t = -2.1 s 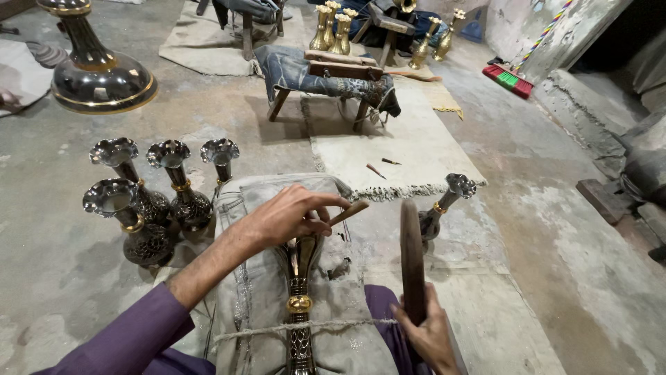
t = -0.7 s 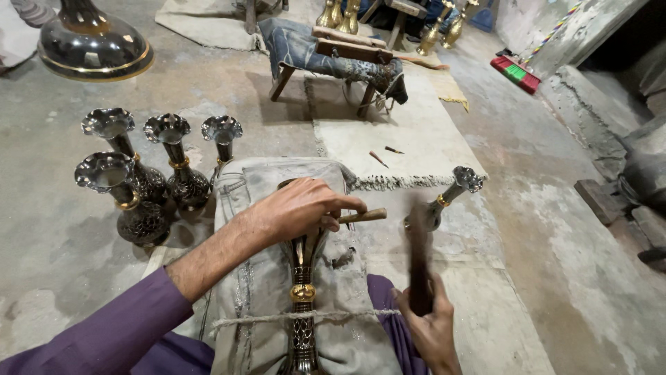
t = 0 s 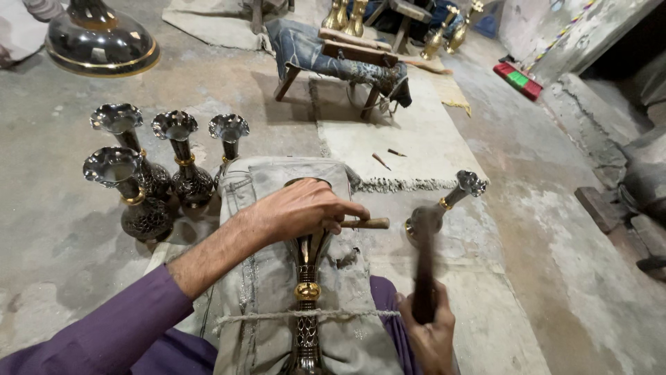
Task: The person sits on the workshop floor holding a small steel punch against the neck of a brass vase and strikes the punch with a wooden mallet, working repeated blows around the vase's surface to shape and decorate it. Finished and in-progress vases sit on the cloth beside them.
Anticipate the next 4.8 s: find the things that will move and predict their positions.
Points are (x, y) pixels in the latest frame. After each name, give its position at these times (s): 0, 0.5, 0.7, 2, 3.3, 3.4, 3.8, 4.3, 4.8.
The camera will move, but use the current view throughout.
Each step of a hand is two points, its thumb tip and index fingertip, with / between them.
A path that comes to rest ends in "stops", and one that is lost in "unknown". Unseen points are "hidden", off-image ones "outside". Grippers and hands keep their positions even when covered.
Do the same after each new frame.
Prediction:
small steel punch: (362, 223) (357, 223) (357, 223) (351, 184) (347, 185) (339, 182) (323, 179) (309, 181) (316, 179)
wooden mallet stick: (425, 269) (438, 270) (444, 269) (429, 268) (420, 190) (434, 165) (409, 164) (390, 146) (391, 156)
left hand: (340, 227)/(368, 213) (335, 223)/(363, 212) (338, 226)/(364, 213) (339, 203)/(353, 178) (331, 203)/(346, 181) (330, 199)/(342, 175) (326, 199)/(323, 179) (318, 200)/(311, 177) (323, 198)/(315, 173)
right hand: (401, 297)/(418, 282) (406, 295)/(424, 278) (405, 293)/(420, 276) (366, 310)/(374, 284) (441, 224)/(441, 186) (439, 213)/(450, 162) (433, 177)/(409, 141) (427, 164)/(397, 115) (426, 165)/(387, 127)

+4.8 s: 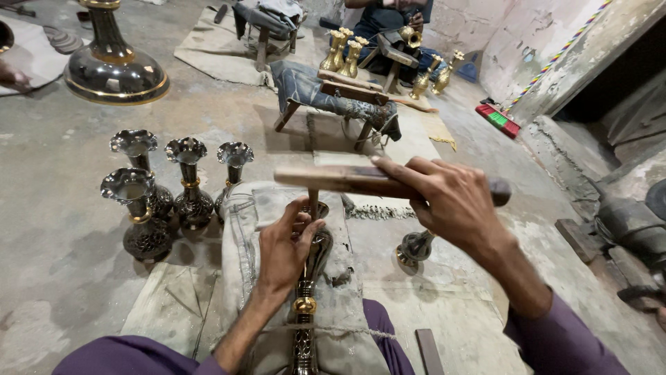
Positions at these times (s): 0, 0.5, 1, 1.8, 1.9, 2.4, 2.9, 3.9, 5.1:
small steel punch: (313, 204) (349, 216) (355, 228) (339, 209) (334, 207) (321, 201) (311, 205) (304, 208) (347, 244)
wooden mallet stick: (383, 183) (398, 239) (406, 252) (424, 207) (419, 211) (396, 175) (402, 181) (357, 150) (427, 265)
left hand: (319, 222)/(312, 198) (333, 235)/(350, 213) (335, 241)/(355, 222) (329, 228)/(340, 202) (326, 227)/(335, 203) (323, 222)/(323, 201) (318, 223)/(313, 205) (314, 225)/(302, 202) (322, 250)/(344, 240)
right hand: (414, 193)/(379, 158) (407, 265)/(405, 227) (417, 287)/(426, 253) (427, 238)/(437, 198) (425, 241)/(418, 197) (417, 202)/(396, 170) (408, 192)/(394, 175) (402, 186)/(377, 137) (416, 281)/(441, 253)

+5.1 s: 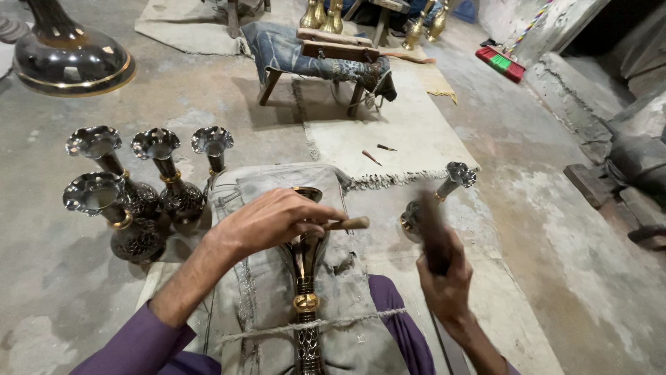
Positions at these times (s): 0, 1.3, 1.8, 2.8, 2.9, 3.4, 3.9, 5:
small steel punch: (347, 224) (317, 193) (299, 190) (298, 194) (306, 190) (335, 212) (331, 210) (299, 200)
wooden mallet stick: (434, 235) (426, 128) (374, 121) (378, 155) (394, 165) (403, 213) (407, 205) (390, 175)
left hand: (321, 234)/(343, 219) (312, 219)/(316, 185) (306, 214)/(300, 184) (308, 215)/(301, 189) (311, 211)/(309, 187) (321, 232)/(338, 202) (319, 229)/(334, 204) (307, 221)/(299, 195)
right hand: (423, 252)/(447, 222) (444, 188)/(447, 137) (417, 170)/(395, 113) (417, 169)/(374, 141) (433, 186)/(396, 143) (431, 248)/(425, 204) (443, 227)/(437, 192) (420, 189)/(375, 153)

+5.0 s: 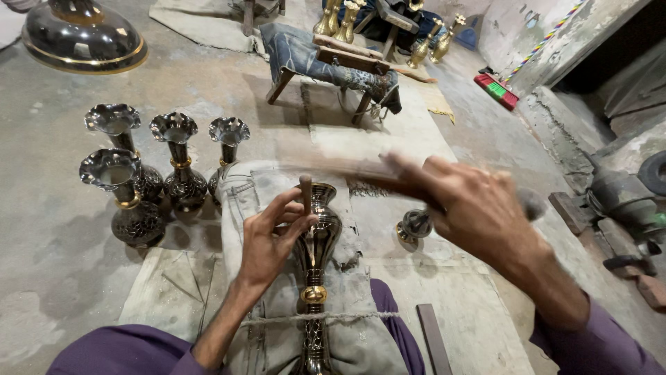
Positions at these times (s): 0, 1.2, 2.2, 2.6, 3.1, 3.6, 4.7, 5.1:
small steel punch: (307, 198) (349, 227) (348, 241) (336, 226) (309, 210) (313, 213) (246, 210) (271, 196)
wooden mallet stick: (401, 181) (410, 239) (458, 267) (425, 233) (440, 173) (399, 195) (330, 374) (370, 319)
left hand: (313, 219)/(308, 193) (328, 237)/(352, 220) (312, 233)/(350, 230) (320, 236)/(341, 219) (308, 228)/(310, 196) (307, 230)/(313, 199) (261, 225)/(244, 201) (281, 216)/(268, 183)
right hand: (427, 197)/(389, 159) (437, 273)/(439, 241) (441, 272)/(467, 249) (453, 260)/(455, 229) (449, 219)/(480, 168) (432, 202)/(395, 182) (334, 369)/(333, 354) (377, 371)/(367, 326)

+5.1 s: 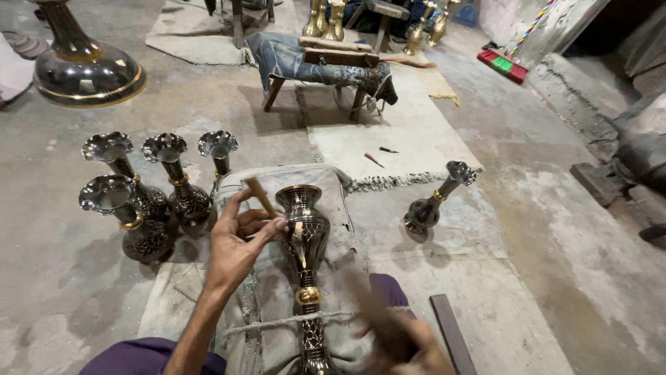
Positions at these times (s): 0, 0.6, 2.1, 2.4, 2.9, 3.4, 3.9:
small steel punch: (265, 202) (312, 209) (337, 229) (342, 231) (349, 246) (346, 246) (331, 227)
wooden mallet stick: (379, 315) (397, 227) (397, 241) (422, 239) (414, 269) (383, 263) (398, 241)
left hand: (277, 221)/(262, 190) (309, 231)/(312, 199) (320, 244)/(340, 220) (323, 241)/(343, 222) (328, 243)/(351, 233) (327, 243)/(347, 235) (314, 234)/(335, 220)
right hand: (390, 366)/(376, 322) (387, 295)/(395, 273) (401, 277)/(406, 248) (403, 279)/(407, 269) (392, 290)/(396, 278) (396, 287)/(398, 275) (421, 272)/(424, 248)

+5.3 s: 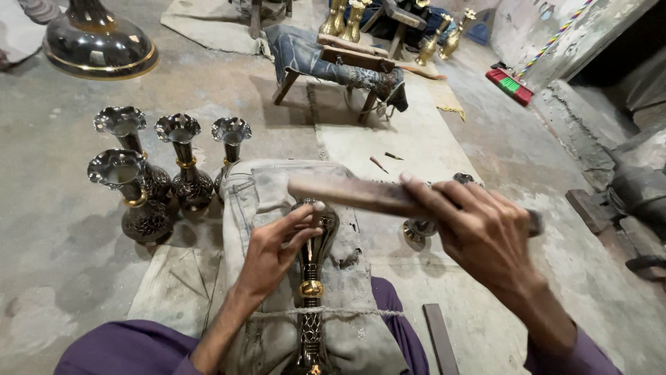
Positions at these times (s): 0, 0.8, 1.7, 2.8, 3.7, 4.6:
small steel punch: (316, 217) (310, 210) (332, 221) (296, 234) (265, 270) (335, 225)
wooden mallet stick: (401, 202) (379, 177) (420, 210) (399, 300) (293, 363) (362, 245)
left hand: (311, 233)/(314, 204) (311, 232)/(308, 202) (318, 238)/(328, 212) (293, 255)/(296, 230) (279, 289)/(269, 266) (316, 242)/(335, 223)
right hand: (429, 208)/(407, 181) (413, 215)/(405, 156) (423, 241)/(437, 202) (396, 343)/(403, 304) outside/(342, 355) (378, 285)/(385, 248)

